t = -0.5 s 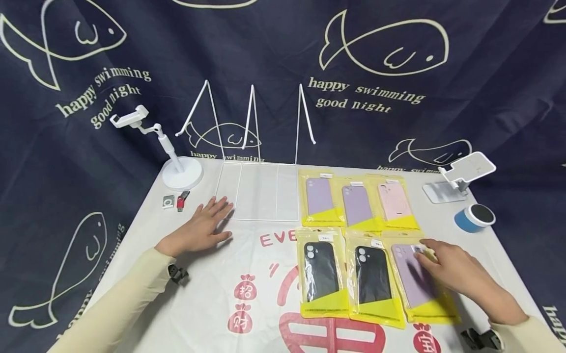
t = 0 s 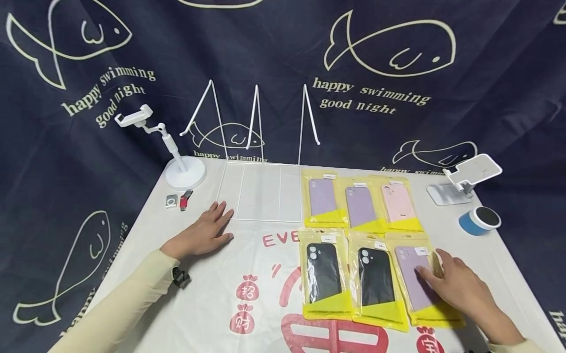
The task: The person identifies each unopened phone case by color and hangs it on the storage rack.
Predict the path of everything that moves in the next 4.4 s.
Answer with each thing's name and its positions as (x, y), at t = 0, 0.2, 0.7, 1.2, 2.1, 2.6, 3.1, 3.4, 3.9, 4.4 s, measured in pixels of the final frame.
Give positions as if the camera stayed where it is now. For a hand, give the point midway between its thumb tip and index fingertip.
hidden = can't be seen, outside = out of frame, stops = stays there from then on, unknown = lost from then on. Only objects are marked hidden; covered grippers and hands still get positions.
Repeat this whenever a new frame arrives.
purple phone case in yellow pouch: (419, 279) (420, 279) (421, 280) (421, 285) (418, 292) (402, 270) (339, 235) (300, 216) (270, 193) (273, 184)
right hand: (436, 262) (428, 266) (427, 270) (429, 275) (431, 279) (415, 257) (352, 222) (318, 203) (289, 181) (290, 173)

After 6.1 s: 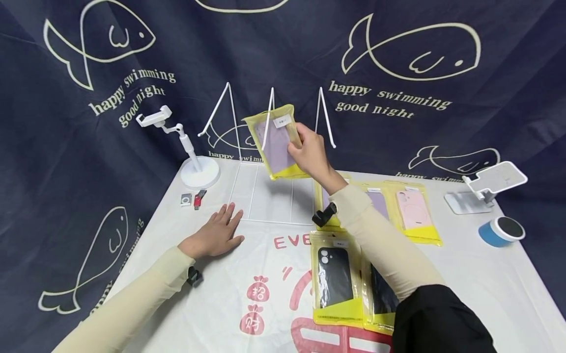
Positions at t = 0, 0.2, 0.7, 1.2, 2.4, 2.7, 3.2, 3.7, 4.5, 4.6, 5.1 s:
purple phone case in yellow pouch: (276, 143) (278, 136) (284, 125) (286, 124) (278, 123) stops
right hand: (294, 136) (294, 128) (295, 116) (298, 119) (409, 214) (430, 207) (425, 211) (434, 216) (439, 214) (439, 213) (442, 204)

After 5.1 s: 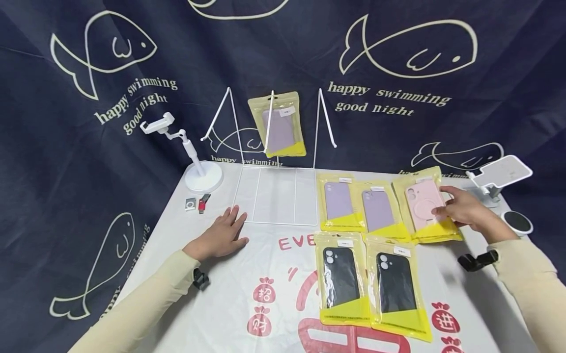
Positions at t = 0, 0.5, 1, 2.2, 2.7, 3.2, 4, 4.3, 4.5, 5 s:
pink phone case in yellow pouch: (425, 204) (415, 192) (378, 191) (354, 182) (351, 176) (345, 158) (335, 133) (332, 131) (329, 131) (326, 133)
right hand: (445, 201) (432, 187) (402, 189) (382, 185) (376, 178) (369, 157) (356, 130) (352, 128) (348, 133) (342, 140)

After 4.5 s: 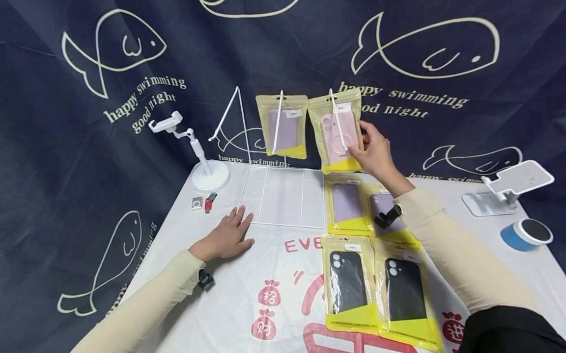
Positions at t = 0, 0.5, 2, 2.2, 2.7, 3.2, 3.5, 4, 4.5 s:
pink phone case in yellow pouch: (339, 132) (335, 134) (328, 128) stops
purple phone case in yellow pouch: (386, 211) (386, 211) (386, 211) (386, 211) (381, 215) (388, 215) (390, 216) (396, 218) (399, 215)
right hand: (359, 134) (352, 141) (407, 203) (408, 206) (393, 207) (397, 209) (400, 210) (408, 205) (416, 201)

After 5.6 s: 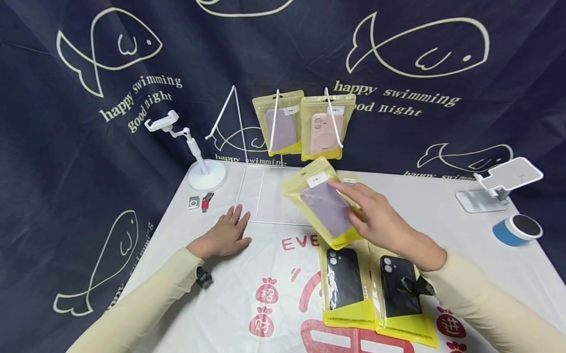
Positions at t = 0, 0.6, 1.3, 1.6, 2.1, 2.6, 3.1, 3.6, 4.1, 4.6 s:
purple phone case in yellow pouch: (326, 204) (294, 186) (294, 177) (294, 170) (292, 153) (289, 142) (288, 137) (286, 135) (279, 130) (279, 130)
right hand: (346, 196) (318, 183) (315, 170) (313, 162) (309, 144) (307, 134) (305, 129) (303, 134) (300, 142) (315, 164)

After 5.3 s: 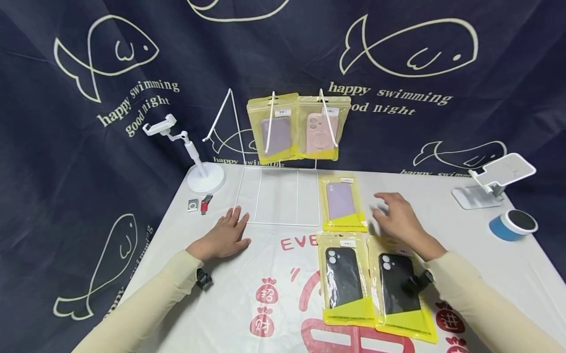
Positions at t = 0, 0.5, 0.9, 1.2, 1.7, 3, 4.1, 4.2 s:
black phone case in yellow pouch: (399, 286) (399, 286) (399, 286) (400, 285) (408, 284) (411, 283) (386, 242) (382, 236)
right hand: (382, 203) (414, 243) (405, 261) (394, 270) (401, 269) (416, 262) (399, 227) (396, 221)

